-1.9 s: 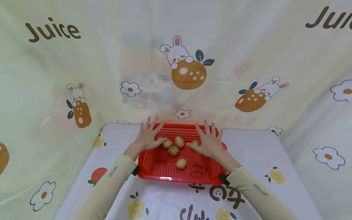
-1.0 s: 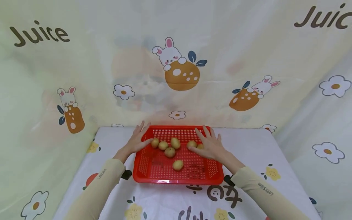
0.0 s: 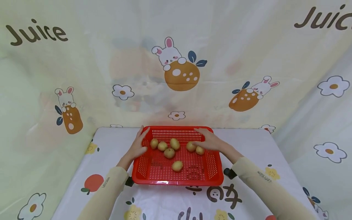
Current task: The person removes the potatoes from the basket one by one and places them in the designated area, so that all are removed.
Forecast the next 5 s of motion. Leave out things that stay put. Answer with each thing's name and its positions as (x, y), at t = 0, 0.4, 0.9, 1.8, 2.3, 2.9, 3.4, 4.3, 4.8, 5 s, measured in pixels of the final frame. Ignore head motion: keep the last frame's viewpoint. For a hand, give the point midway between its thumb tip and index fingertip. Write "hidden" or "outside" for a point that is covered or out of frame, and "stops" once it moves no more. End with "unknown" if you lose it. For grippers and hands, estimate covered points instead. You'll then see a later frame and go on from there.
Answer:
small yellow potato: (200, 150) (200, 150) (200, 150) (199, 150) (203, 139) (220, 137) (222, 149) stops
right hand: (198, 135) (198, 136) (198, 142) (200, 142) (204, 132) (221, 129) (222, 141) (217, 129) (202, 127) (197, 130)

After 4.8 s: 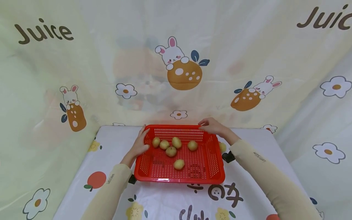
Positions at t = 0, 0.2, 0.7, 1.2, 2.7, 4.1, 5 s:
round brownish potato: (193, 145) (193, 145) (192, 146) (192, 146) (231, 138) (237, 149) (237, 149)
right hand: (204, 126) (199, 129) (194, 140) (195, 144) (233, 134) (227, 130) (191, 136)

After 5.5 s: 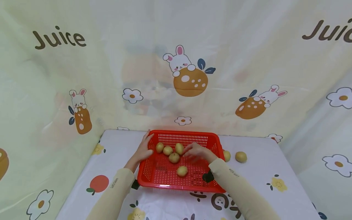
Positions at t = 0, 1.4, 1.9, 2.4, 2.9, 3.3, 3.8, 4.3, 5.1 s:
pale yellow potato: (182, 171) (183, 167) (191, 152) (204, 147) (215, 142) (226, 141) (241, 144) (246, 150) (252, 155)
right hand: (189, 153) (186, 161) (196, 147) (209, 143) (220, 137) (232, 136) (246, 139) (252, 146) (258, 152)

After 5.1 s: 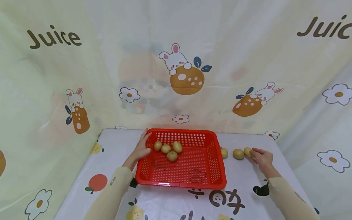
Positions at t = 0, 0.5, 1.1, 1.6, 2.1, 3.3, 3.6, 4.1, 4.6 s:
large oval potato: (178, 147) (178, 147) (178, 147) (178, 147) (178, 147) (177, 148) (178, 148) (183, 145) (190, 144)
right hand: (255, 149) (254, 151) (249, 139) (229, 130) (204, 130) (182, 144) (184, 143) (189, 140) (197, 139)

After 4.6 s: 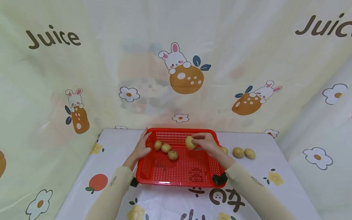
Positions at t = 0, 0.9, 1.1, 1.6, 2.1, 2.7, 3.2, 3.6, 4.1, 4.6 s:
large oval potato: (190, 143) (225, 144) (231, 150) (233, 161) (234, 166) stops
right hand: (197, 138) (231, 138) (237, 144) (239, 155) (239, 159) (237, 143) (213, 133) (193, 138) (183, 143) (179, 148)

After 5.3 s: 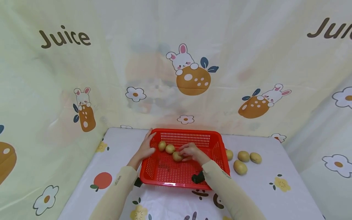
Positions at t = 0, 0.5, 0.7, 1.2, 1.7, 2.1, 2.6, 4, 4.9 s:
darker brown potato: (178, 156) (181, 151) (182, 148) (192, 145) (209, 145) (226, 148) (252, 161) (254, 177) (255, 177)
right hand: (185, 151) (188, 145) (190, 143) (199, 139) (216, 139) (233, 142) (258, 157) (260, 170) (241, 148)

